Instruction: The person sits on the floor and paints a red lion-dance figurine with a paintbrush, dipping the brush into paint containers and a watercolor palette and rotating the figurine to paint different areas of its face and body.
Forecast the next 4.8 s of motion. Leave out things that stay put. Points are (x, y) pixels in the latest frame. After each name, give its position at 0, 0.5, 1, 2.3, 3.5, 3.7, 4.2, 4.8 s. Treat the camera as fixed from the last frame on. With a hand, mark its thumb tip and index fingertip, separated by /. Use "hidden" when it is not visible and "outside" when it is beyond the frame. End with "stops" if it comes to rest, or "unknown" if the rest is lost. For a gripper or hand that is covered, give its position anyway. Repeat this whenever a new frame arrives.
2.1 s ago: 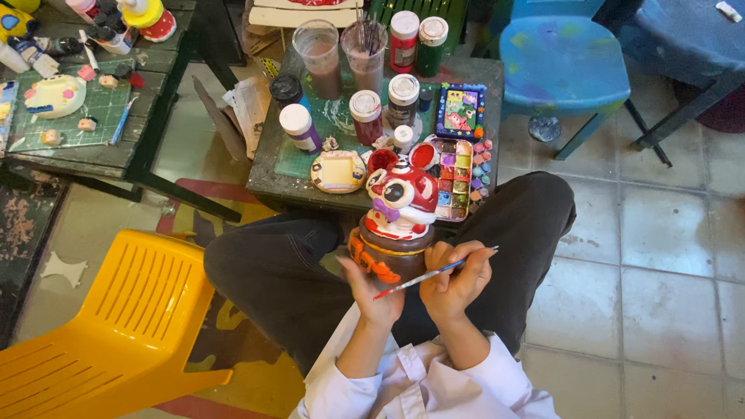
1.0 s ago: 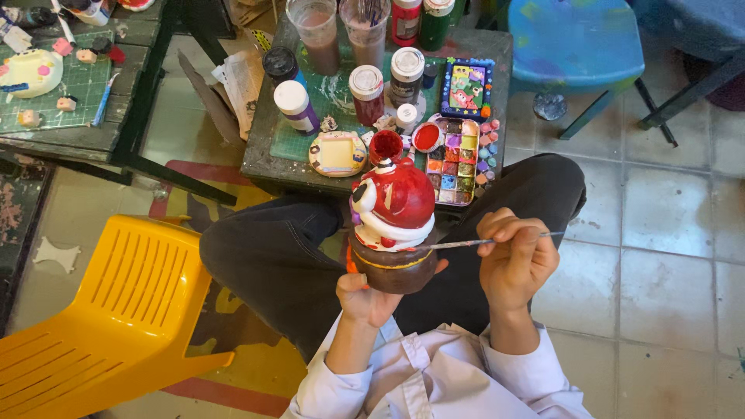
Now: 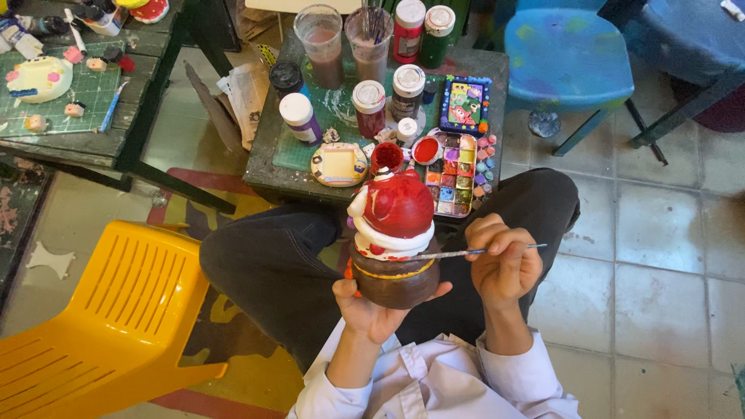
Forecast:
red lion-dance figurine: (393, 239) (391, 240) (371, 234) (372, 239) (370, 239) stops
thin blue paintbrush: (471, 251) (475, 253) (511, 269) (481, 317) (460, 308) (473, 298) (465, 305) (472, 289)
left hand: (348, 282)/(397, 225) (343, 281)/(397, 226) (375, 299)/(357, 233) (405, 271)/(331, 269) (400, 267)/(331, 272) (401, 265)/(328, 267) stops
right hand: (520, 247)/(495, 249) (530, 253)/(505, 253) (560, 282)/(533, 265) (510, 351)/(491, 312) (481, 331)/(469, 303) (498, 310)/(485, 293) (491, 322)/(475, 298) (500, 303)/(483, 286)

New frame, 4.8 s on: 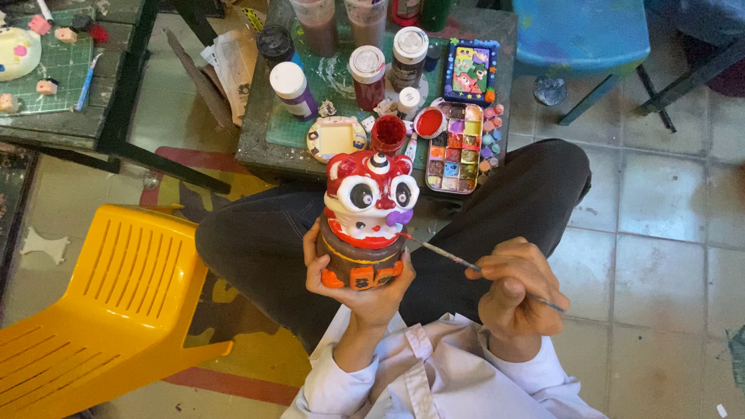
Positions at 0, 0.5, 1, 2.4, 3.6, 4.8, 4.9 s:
thin blue paintbrush: (482, 271) (486, 274) (484, 271) (478, 237) (485, 275) stops
left hand: (403, 249)/(328, 252) (402, 248)/(328, 253) (403, 252)/(324, 245) (404, 277)/(341, 234) (406, 255)/(327, 247) stops
right hand: (513, 286)/(493, 267) (516, 284)/(495, 265) (516, 284)/(495, 265) (522, 232)/(497, 230) (516, 285)/(494, 268) stops

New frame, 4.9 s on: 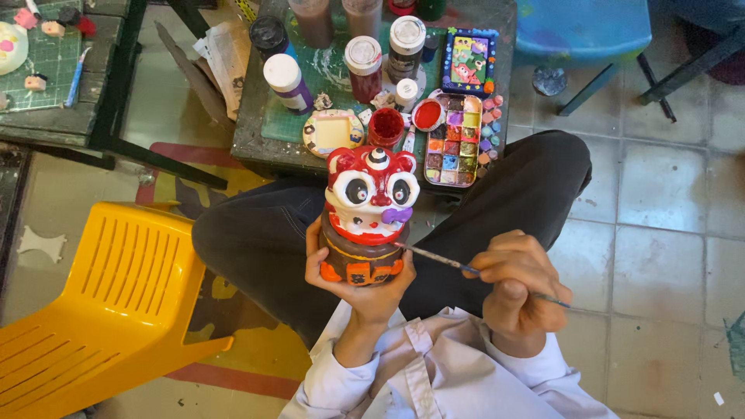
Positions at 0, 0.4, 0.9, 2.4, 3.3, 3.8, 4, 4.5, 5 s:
thin blue paintbrush: (482, 274) (482, 275) (509, 286) (473, 246) (483, 252) (498, 271) (495, 277) (502, 268) (497, 265)
left hand: (406, 248)/(327, 244) (406, 246)/(331, 250) (408, 250)/(331, 267) (402, 245)/(326, 267) (401, 247)/(325, 267) (401, 248)/(329, 277) (403, 247)/(319, 261) (397, 242)/(325, 272) (398, 244)/(330, 274)
right hand: (515, 283)/(494, 267) (510, 283)/(489, 267) (565, 307)/(534, 277) (522, 231)/(497, 236) (531, 246)/(505, 249) (542, 282)/(514, 264) (534, 285)/(507, 269) (545, 273)/(515, 258) (534, 273)/(510, 257)

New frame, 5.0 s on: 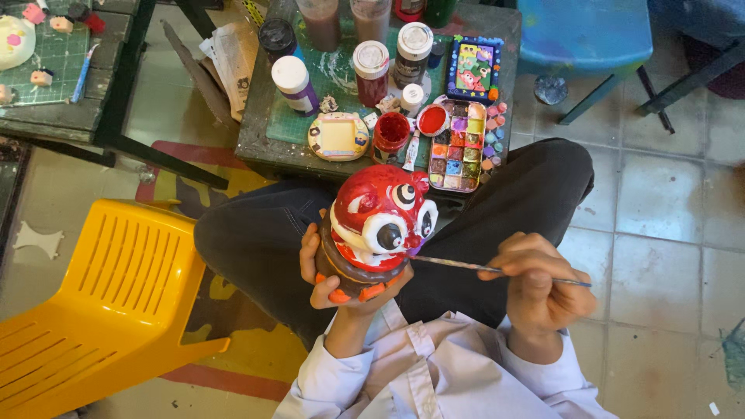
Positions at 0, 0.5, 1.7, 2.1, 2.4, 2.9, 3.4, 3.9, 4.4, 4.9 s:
red lion-dance figurine: (375, 233) (372, 233) (359, 216) (364, 216) (363, 215) (363, 216) (363, 217) (367, 222) (373, 222) (376, 220)
thin blue paintbrush: (501, 270) (501, 266) (489, 270) (486, 263) (465, 280) (466, 276) (473, 272) (497, 287) (486, 270) (485, 249)
left hand: (402, 247)/(335, 276) (399, 242)/(324, 260) (400, 256)/(323, 236) (403, 259)/(326, 234) (402, 257)/(325, 233) (402, 256)/(326, 234) (405, 252)/(329, 243) (403, 245)/(328, 258) (400, 241)/(339, 266) (408, 247)/(339, 260)
right hand: (539, 278)/(514, 262) (539, 269)/(512, 256) (530, 286)/(504, 268) (513, 270)/(494, 258) (490, 291)/(475, 275) (492, 283)/(477, 271) (495, 279)/(483, 264) (539, 299)/(513, 274) (514, 280)/(495, 257) (535, 249)/(507, 244)

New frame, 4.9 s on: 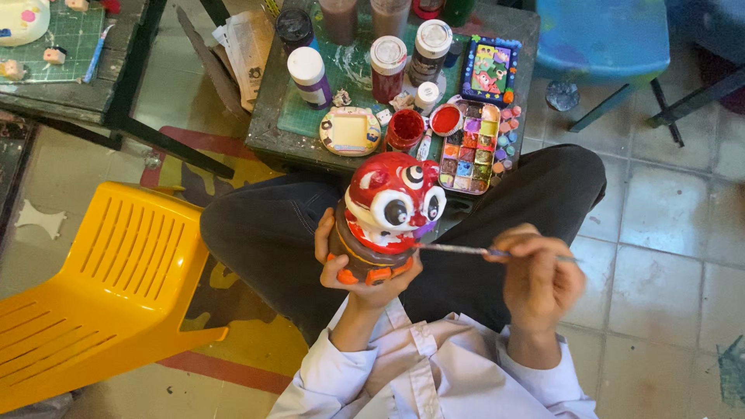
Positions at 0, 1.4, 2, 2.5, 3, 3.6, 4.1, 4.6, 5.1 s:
thin blue paintbrush: (494, 253) (477, 265) (500, 293) (490, 301) (491, 294) stops
left hand: (415, 246)/(347, 256) (419, 248)/(347, 254) (416, 244)/(350, 269) stops
right hand: (545, 255)/(516, 249) (506, 270)/(488, 260) (537, 307)/(523, 290) (512, 307)/(503, 296) (512, 298)/(503, 292) (516, 293)/(506, 285) (513, 291)/(501, 285) stops

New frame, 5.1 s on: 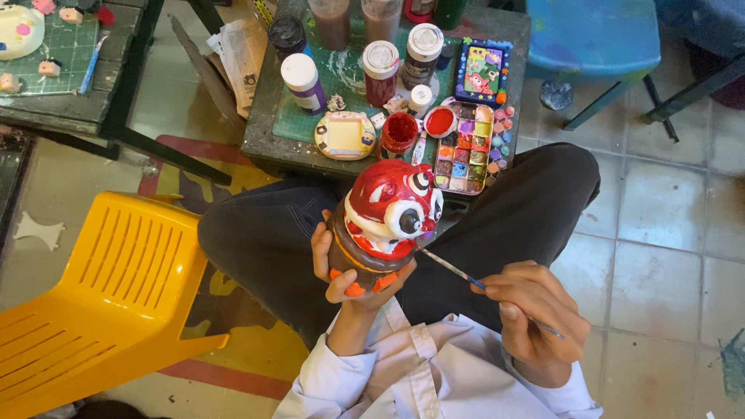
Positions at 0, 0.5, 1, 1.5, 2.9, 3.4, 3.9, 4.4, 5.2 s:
red lion-dance figurine: (383, 227) (383, 227) (383, 227) (383, 227) (381, 227) (382, 227) (386, 227) (387, 228) (383, 206)
thin blue paintbrush: (489, 290) (492, 288) (488, 295) (483, 298) (489, 293) (486, 295) (488, 299) (485, 306) (506, 219)
left hand: (415, 254)/(352, 273) (415, 252)/(353, 272) (415, 253)/(353, 272) (416, 253)/(352, 272) (415, 255)/(351, 273) (416, 253)/(352, 271) (417, 254)/(354, 271) (417, 255)/(355, 271) (414, 245)/(338, 214)
right hand: (506, 292)/(499, 285) (508, 289)/(500, 282) (505, 297)/(495, 288) (499, 300)/(490, 292) (501, 293)/(494, 286) (498, 293)/(491, 288) (504, 298)/(496, 290) (502, 310)/(493, 298) (554, 244)/(534, 228)

